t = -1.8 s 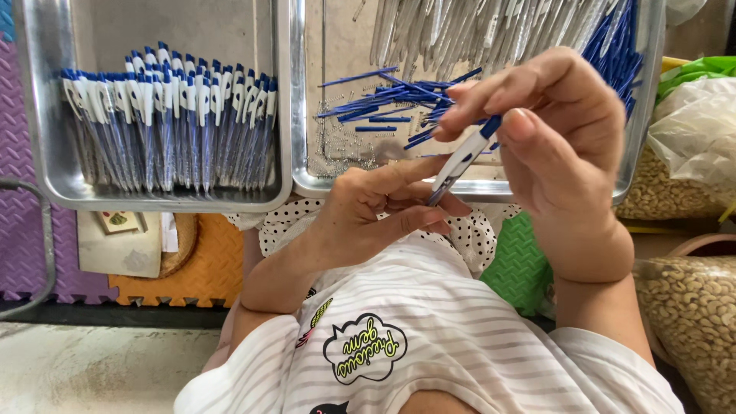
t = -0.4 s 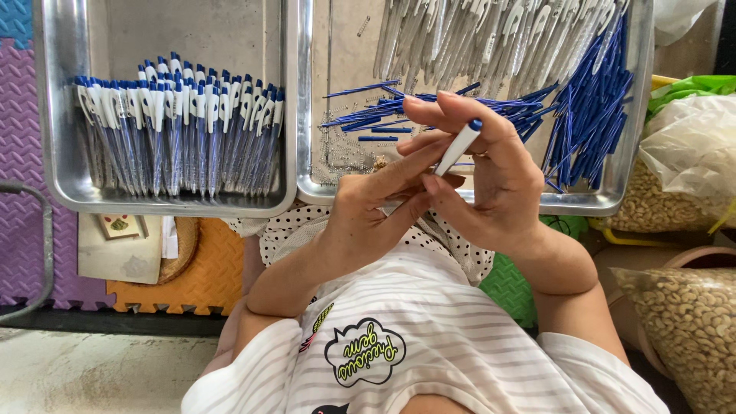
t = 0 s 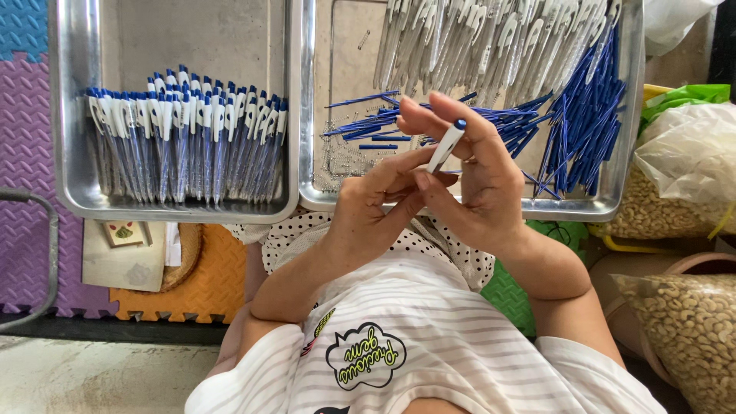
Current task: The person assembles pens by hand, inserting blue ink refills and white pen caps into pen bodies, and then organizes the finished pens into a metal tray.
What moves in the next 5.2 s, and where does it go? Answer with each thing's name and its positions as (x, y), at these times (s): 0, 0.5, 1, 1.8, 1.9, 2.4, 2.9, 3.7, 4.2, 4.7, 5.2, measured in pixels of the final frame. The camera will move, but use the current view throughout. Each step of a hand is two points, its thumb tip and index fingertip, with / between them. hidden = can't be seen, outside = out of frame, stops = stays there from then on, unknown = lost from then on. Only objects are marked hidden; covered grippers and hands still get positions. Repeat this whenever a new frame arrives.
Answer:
assembled blue and white pen: (437, 160) (436, 165) (439, 161) (432, 161) (436, 165) (441, 166) (305, 137) (142, 146) hidden hidden hidden
thin blue ink refill: hidden hidden hidden (458, 171) (458, 171) (458, 171) (458, 171) (458, 171) (455, 172) (461, 168) (469, 192)
left hand: (430, 193)/(436, 149) (431, 196)/(432, 160) (441, 195)/(448, 163) (422, 203)/(439, 171) (425, 206)/(444, 170) (424, 195)/(434, 163) (326, 132)/(320, 118) (156, 159)/(140, 133) (353, 154)/(354, 148) (382, 148)/(377, 147) (415, 194)/(421, 178)
right hand: (422, 171)/(437, 102) (434, 183)/(407, 148) (449, 140)/(390, 126) (486, 163)/(461, 96) (489, 164)/(457, 106) (423, 180)/(443, 114) (484, 167)/(524, 88) (510, 167)/(536, 124) (456, 179)/(458, 169) (463, 170)/(465, 166) (483, 194)/(490, 187)

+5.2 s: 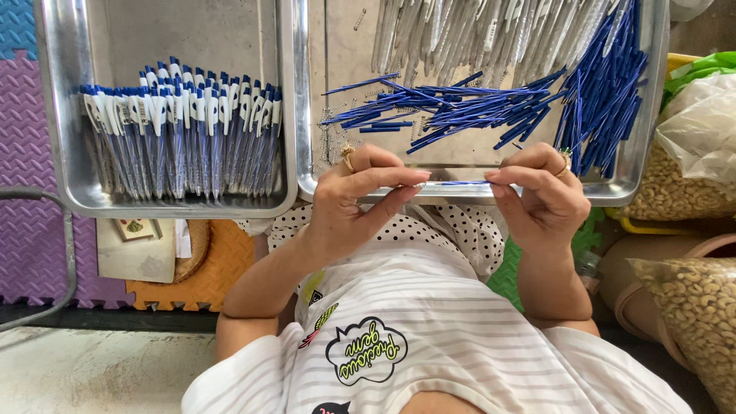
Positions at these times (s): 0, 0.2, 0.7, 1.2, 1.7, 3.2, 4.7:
thin blue ink refill: (474, 183) (471, 184) (475, 207) (460, 179) (504, 155) (496, 162) (523, 153)
small metal spring: (428, 183) (429, 185) (430, 204) hidden hidden (418, 182) (492, 161)
left hand: (415, 189)/(420, 173) (413, 190)/(420, 178) (419, 202)/(427, 197) (426, 200)/(431, 195) (335, 92)/(341, 91) (416, 186)/(418, 170) (377, 122)/(373, 114)
right hand: (488, 185)/(496, 177) (484, 183)/(485, 180) (487, 216)/(485, 191) (469, 177)/(456, 172) (526, 145)/(518, 136) (530, 155)/(520, 143) (552, 152)/(542, 141)

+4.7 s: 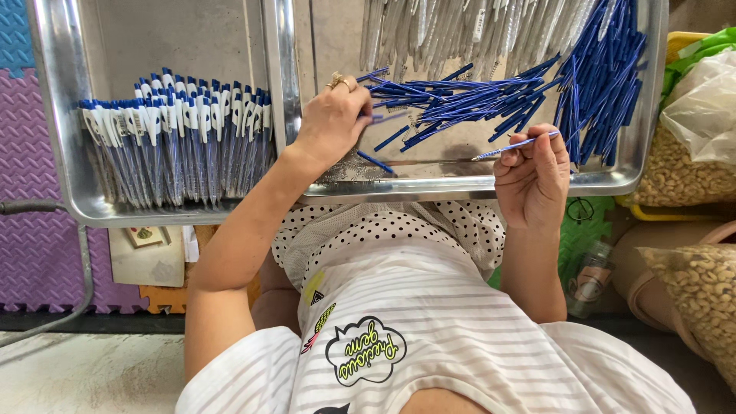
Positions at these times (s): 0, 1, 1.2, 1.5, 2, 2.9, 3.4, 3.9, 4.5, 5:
thin blue ink refill: (516, 146) (533, 142) (528, 142) (533, 140) (487, 156) (458, 142) hidden hidden hidden hidden
clear pen barrel with white clip: hidden (395, 22) (406, 15) (396, 166) (398, 196) (409, 178) (396, 174) (290, 158) (285, 166) (331, 178)
short blue pen plunger: (375, 162) (375, 162) (375, 162) (375, 162) (375, 162) hidden hidden (376, 166) (422, 163) (426, 166)
small metal spring: (485, 155) (504, 149) (500, 149) (495, 155) (444, 173) hidden hidden hidden hidden hidden
left hand: (369, 122)/(364, 114) (405, 2)/(387, 13) outside (403, 186)/(406, 164) (402, 213)/(408, 191) (413, 195)/(415, 172) (407, 187)/(400, 166) (305, 173)/(295, 155) (300, 179)/(290, 160) (345, 192)/(336, 173)
right hand: (546, 143)/(535, 132) (558, 138)/(550, 132) (553, 140)/(544, 132) (568, 133)/(555, 124) (524, 149)/(513, 138) (446, 150)/(469, 99) (420, 186)/(416, 142) (396, 181)/(393, 170) (436, 172)/(440, 165) (432, 160)/(429, 152)

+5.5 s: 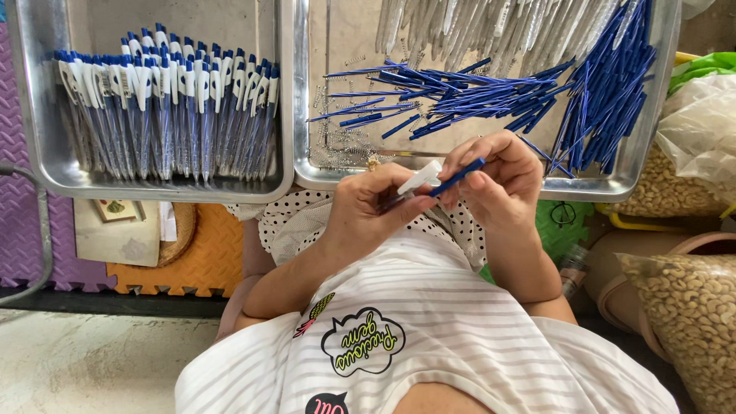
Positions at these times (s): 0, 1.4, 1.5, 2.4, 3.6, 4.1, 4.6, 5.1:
clear pen barrel with white clip: (409, 187) (421, 200) (423, 198) (440, 189) (451, 168) (454, 172) (458, 172) (447, 161)
short blue pen plunger: (458, 177) (481, 155) (483, 152) (495, 143) (488, 125) (493, 126) (497, 129) (484, 119)
left hand: (433, 203)/(429, 192) (426, 215)/(443, 198) (421, 214)/(445, 203) (437, 209)/(452, 211) (444, 197)/(469, 197) (448, 201)/(478, 195) (452, 198)/(481, 193) (437, 182)/(460, 158)
right hand: (475, 177)/(472, 161) (494, 153)/(482, 127) (488, 148)/(483, 130) (496, 152)/(483, 137) (498, 101)/(405, 118) (509, 101)/(440, 111) (510, 112)/(416, 152) (412, 174)/(382, 122)

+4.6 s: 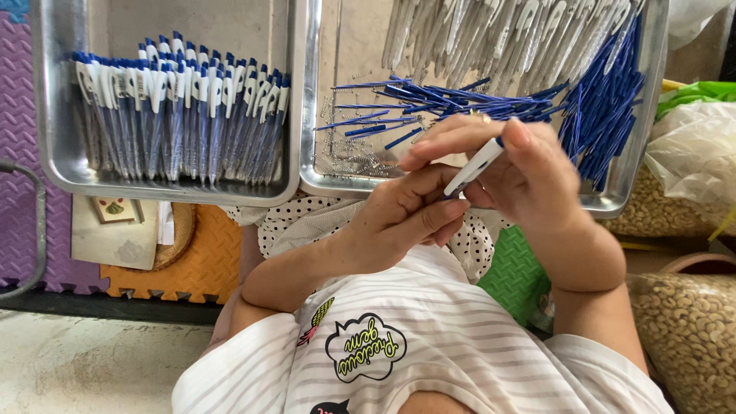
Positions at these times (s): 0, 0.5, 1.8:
clear pen barrel with white clip: (462, 181) (452, 170) (440, 160)
short blue pen plunger: (500, 141) (488, 132) (467, 126)
left hand: (456, 204)/(483, 202) (442, 189)/(464, 168) (434, 183)/(455, 172)
right hand: (513, 125)/(423, 161) (420, 180)/(394, 131) (403, 178)/(382, 135)

